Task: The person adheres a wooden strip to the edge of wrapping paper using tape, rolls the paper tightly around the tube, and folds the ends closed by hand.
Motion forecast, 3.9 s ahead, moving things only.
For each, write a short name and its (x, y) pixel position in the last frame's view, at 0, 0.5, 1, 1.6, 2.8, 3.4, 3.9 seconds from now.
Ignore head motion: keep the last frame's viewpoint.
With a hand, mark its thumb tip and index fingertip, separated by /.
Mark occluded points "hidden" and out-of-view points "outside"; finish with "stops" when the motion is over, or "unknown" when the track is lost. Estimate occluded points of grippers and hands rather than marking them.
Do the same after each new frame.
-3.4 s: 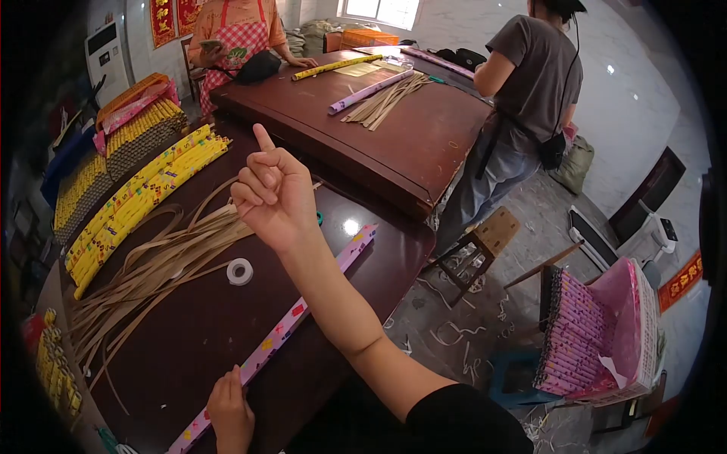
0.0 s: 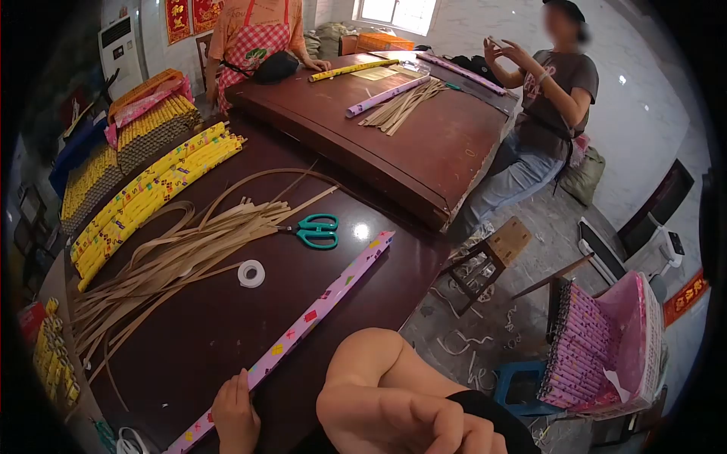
tube wrapped in pink patterned paper: hidden hidden hidden (260, 369) (245, 383) stops
right hand: outside outside outside outside (284, 356)/(293, 369) (267, 369)/(274, 377) (269, 369)/(271, 375)

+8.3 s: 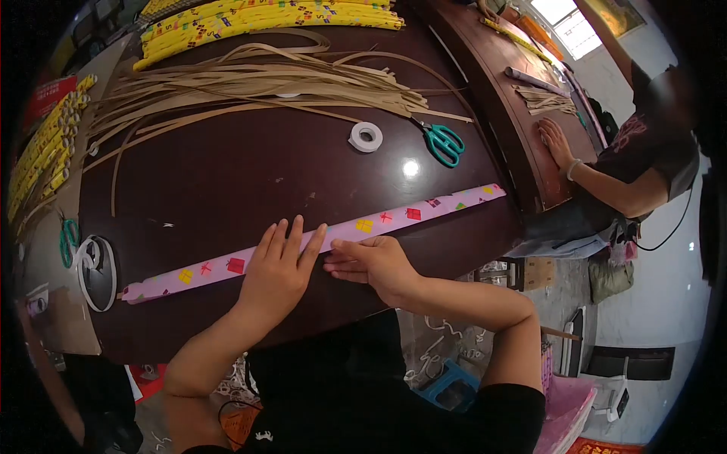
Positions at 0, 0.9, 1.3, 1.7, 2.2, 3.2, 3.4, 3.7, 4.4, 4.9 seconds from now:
tube wrapped in pink patterned paper: (302, 244) (303, 244) (304, 244) (304, 243) (313, 240) (340, 232) stops
left hand: (299, 257)/(320, 226) (301, 258)/(320, 226) (298, 257)/(319, 226) (297, 255)/(319, 224) (321, 244)/(323, 203) (378, 228)/(374, 197) stops
right hand: (339, 239)/(331, 249) (355, 275)/(339, 261) (337, 240)/(330, 223) (336, 244)/(329, 222) (341, 245)/(334, 223) (402, 228)/(385, 207) (409, 228)/(390, 208) (427, 223)/(409, 202) (427, 227)/(411, 201) (437, 218)/(423, 198)

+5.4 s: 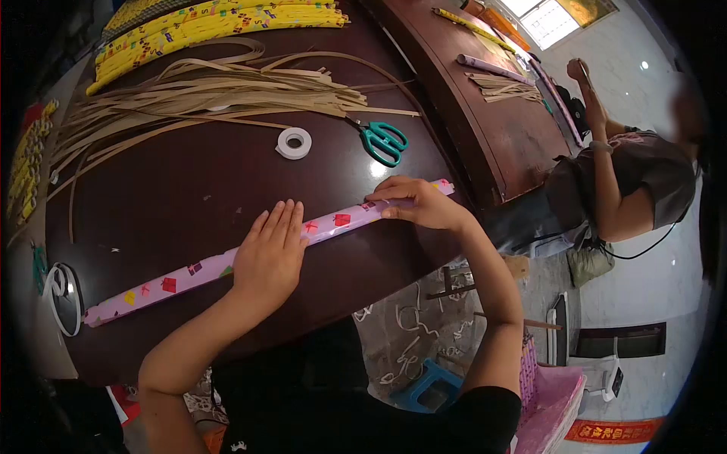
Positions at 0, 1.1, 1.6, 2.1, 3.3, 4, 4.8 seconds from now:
right hand: (383, 222)/(369, 199) (389, 218)/(378, 196) (401, 212)/(388, 191) (429, 208)/(417, 186) (453, 192)/(459, 175) (450, 193)/(451, 190) (450, 190)/(451, 190)

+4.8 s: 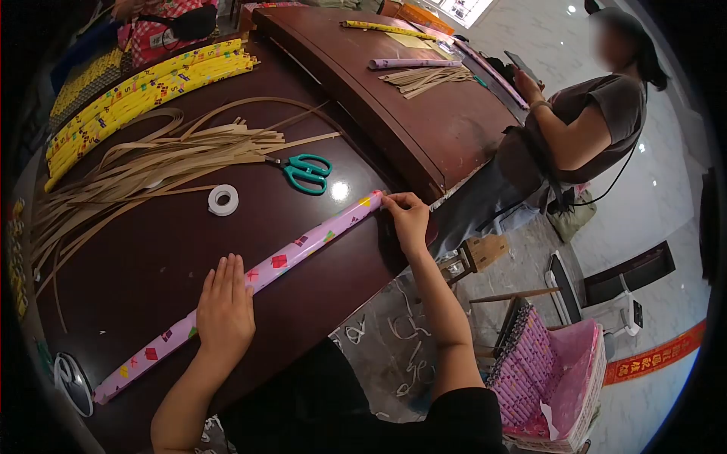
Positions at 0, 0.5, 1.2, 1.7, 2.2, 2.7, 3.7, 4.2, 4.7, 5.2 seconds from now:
right hand: (385, 199)/(387, 198) (385, 199)/(389, 200) (393, 199)/(392, 199) (382, 195)/(387, 196) (271, 329)/(257, 266) (350, 254)/(364, 201) (351, 252)/(365, 199) (273, 326)/(263, 255) (277, 320)/(269, 256) (269, 264)/(291, 212)

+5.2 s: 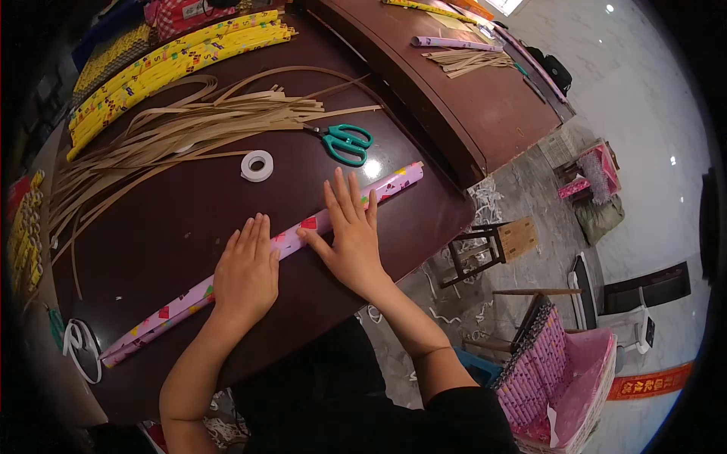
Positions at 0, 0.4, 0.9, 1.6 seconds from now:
right hand: (302, 234)/(329, 181) (318, 227)/(344, 162) (317, 228)/(344, 159) (434, 170)/(438, 155)

